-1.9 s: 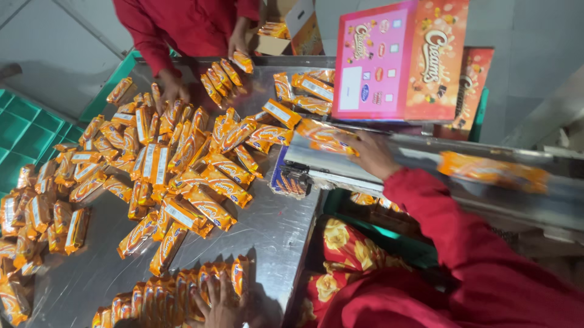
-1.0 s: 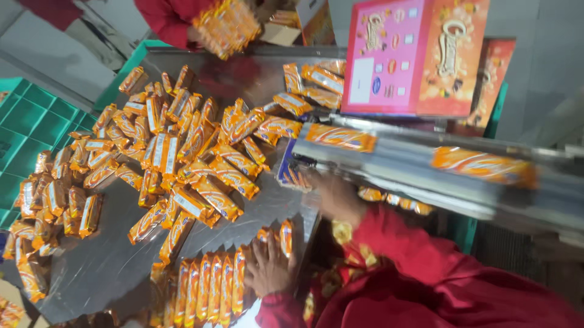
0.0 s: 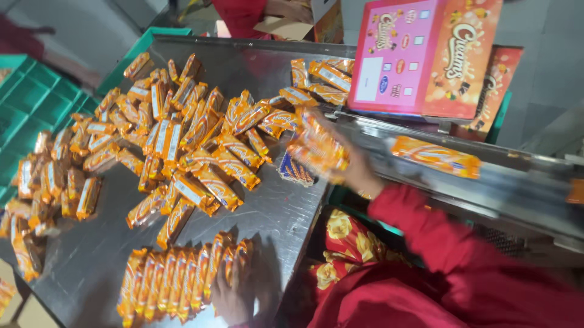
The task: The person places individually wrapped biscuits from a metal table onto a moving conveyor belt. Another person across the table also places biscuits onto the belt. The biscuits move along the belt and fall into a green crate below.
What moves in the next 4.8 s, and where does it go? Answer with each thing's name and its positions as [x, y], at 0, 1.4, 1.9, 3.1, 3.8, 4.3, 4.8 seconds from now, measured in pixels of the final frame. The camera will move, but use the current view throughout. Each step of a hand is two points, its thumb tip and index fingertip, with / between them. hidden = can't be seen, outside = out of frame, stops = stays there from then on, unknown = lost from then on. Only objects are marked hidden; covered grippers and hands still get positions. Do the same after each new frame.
bunch of orange biscuit packs: [318, 146] [207, 268] [220, 278] hidden hidden hidden hidden
bunch of orange biscuit packs: hidden [406, 132] [268, 229] [227, 259] [218, 265] hidden hidden
bunch of orange biscuit packs: hidden hidden hidden [312, 127] [260, 253] [213, 264] [205, 269]
bunch of orange biscuit packs: hidden hidden hidden hidden [329, 125] [332, 119] [269, 197]
left hand: [253, 267]/[241, 251] [220, 287]/[205, 264] [288, 238]/[259, 218] [262, 268]/[236, 250] [282, 277]/[255, 258] [231, 279]/[209, 261] [284, 212]/[248, 200]
right hand: [327, 169]/[331, 128] [424, 166]/[428, 120] [296, 277]/[286, 248] [320, 152]/[322, 112] [329, 155]/[324, 119] [351, 145]/[342, 114] [287, 227]/[291, 194]

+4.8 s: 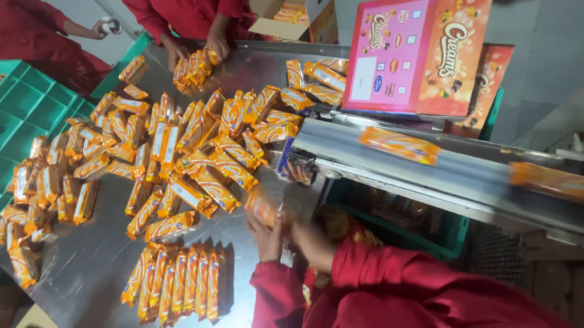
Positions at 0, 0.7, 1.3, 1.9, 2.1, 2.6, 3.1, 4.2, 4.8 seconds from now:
bunch of orange biscuit packs: [265, 208] [234, 267] [231, 295] hidden hidden hidden hidden hidden hidden
bunch of orange biscuit packs: hidden [314, 125] [312, 132] [262, 262] [250, 259] [222, 265] hidden hidden hidden
bunch of orange biscuit packs: hidden hidden hidden [345, 142] [375, 135] [394, 130] [263, 244] [227, 255] hidden
bunch of orange biscuit packs: hidden hidden hidden hidden hidden hidden hidden [257, 249] [234, 246]
left hand: [280, 222]/[244, 211] [252, 264]/[234, 248] [284, 255]/[252, 238] [286, 276]/[256, 250] [270, 277]/[241, 250] [247, 274]/[216, 254] [285, 252]/[255, 235] [279, 275]/[253, 247] [274, 246]/[250, 227]
right hand: [284, 237]/[286, 204] [329, 139]/[321, 125] [315, 158]/[326, 123] [365, 166]/[357, 144] [384, 163]/[373, 134] [414, 168]/[412, 126] [299, 299]/[293, 266] [270, 279]/[266, 250] [401, 114]/[389, 91]

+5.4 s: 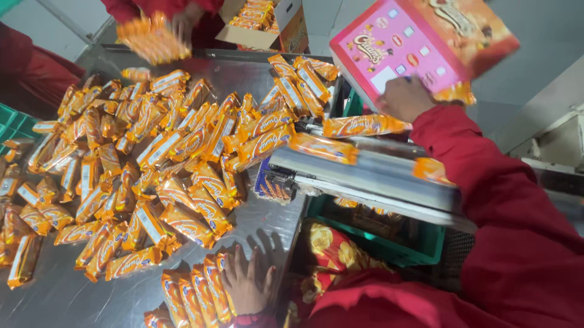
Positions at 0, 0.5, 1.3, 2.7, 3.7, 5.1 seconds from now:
pink and orange Creams carton: [424, 47] [40, 163] stops
bunch of orange biscuit packs: hidden [347, 149] [340, 154] [238, 258] [196, 303] [199, 311]
bunch of orange biscuit packs: hidden hidden hidden [298, 165] [226, 287] [219, 309]
bunch of orange biscuit packs: hidden hidden hidden hidden [362, 144] [261, 257]
left hand: [271, 268]/[255, 248] [269, 269]/[242, 250] [284, 231]/[261, 211] [252, 260]/[235, 248] [244, 301]/[205, 279] [278, 265]/[239, 250]
right hand: [383, 104]/[384, 105] [371, 147]/[363, 132] [352, 150]/[342, 134] [307, 189]/[308, 157] [323, 197]/[318, 187] [296, 232]/[302, 222]

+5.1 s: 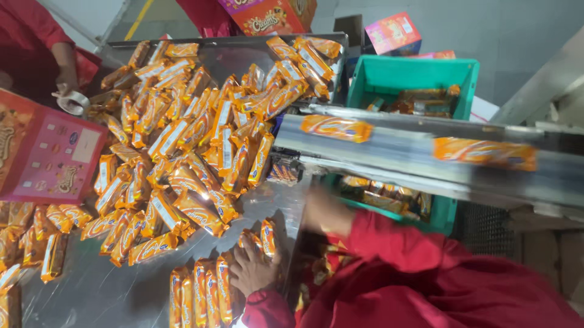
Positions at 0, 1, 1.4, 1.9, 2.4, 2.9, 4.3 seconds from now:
bunch of orange biscuit packs: [260, 240] [197, 286] hidden hidden hidden hidden hidden
bunch of orange biscuit packs: hidden [290, 162] [243, 246] [241, 235] [233, 241] [207, 286] hidden
bunch of orange biscuit packs: hidden hidden hidden [344, 122] [263, 237] [237, 270] [202, 289]
bunch of orange biscuit packs: hidden hidden hidden hidden hidden [368, 136] [240, 246]
left hand: [278, 248]/[240, 233] [247, 258]/[222, 247] [268, 258]/[234, 247] [263, 256]/[253, 236] [253, 248]/[232, 231] [270, 280]/[249, 254] [269, 259]/[229, 241]
right hand: [293, 215]/[299, 204] [292, 184]/[306, 139] [277, 277]/[271, 265] [363, 147]/[351, 125] [272, 252]/[272, 218] [339, 159]/[343, 151] [294, 242]/[296, 236]

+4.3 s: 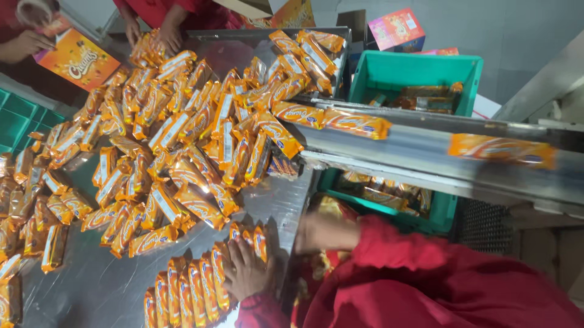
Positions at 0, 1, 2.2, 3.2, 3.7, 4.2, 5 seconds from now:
bunch of orange biscuit packs: [248, 243] [201, 288] hidden hidden hidden hidden hidden
bunch of orange biscuit packs: hidden [256, 237] [265, 217] [258, 219] [262, 234] [235, 256] hidden
bunch of orange biscuit packs: hidden hidden hidden [349, 108] [312, 168] [270, 243] [203, 262]
left hand: [276, 258]/[237, 238] [256, 257]/[235, 242] [289, 237]/[278, 215] [267, 236]/[257, 225] [258, 249]/[242, 242] [272, 266]/[238, 256] [216, 265]/[194, 252]
right hand: [302, 243]/[304, 237] [264, 247]/[260, 218] [216, 125]/[230, 107] [370, 140]/[363, 113] [325, 194]/[330, 154] [286, 279]/[292, 246] [404, 158]/[399, 133]

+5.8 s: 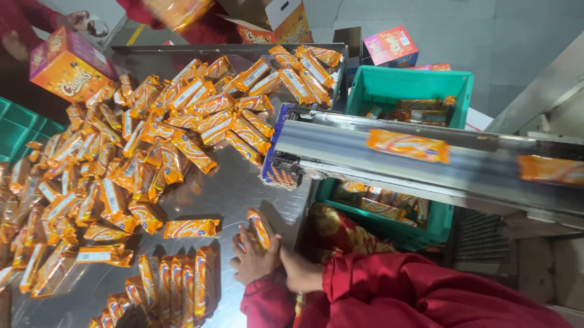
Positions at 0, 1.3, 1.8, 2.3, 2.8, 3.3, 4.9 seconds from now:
bunch of orange biscuit packs: [260, 230] [185, 298] [185, 298] hidden hidden hidden hidden
bunch of orange biscuit packs: hidden [264, 200] [236, 250] [199, 285] [196, 307] hidden hidden
bunch of orange biscuit packs: hidden hidden [272, 123] [319, 125] [257, 233] [231, 279] [200, 304]
orange biscuit pack: hidden hidden hidden hidden hidden [314, 140] [244, 248]
left hand: [273, 236]/[240, 224] [261, 229]/[229, 219] [259, 249]/[234, 234] [220, 279]/[194, 269] [260, 247]/[232, 237] [255, 286]/[224, 267] [271, 271]/[251, 246]
right hand: [286, 279]/[281, 241] [285, 221]/[284, 186] [291, 134]/[278, 120] [333, 149]/[318, 119] [271, 266]/[272, 231] [340, 160]/[326, 139] [328, 176]/[327, 148]

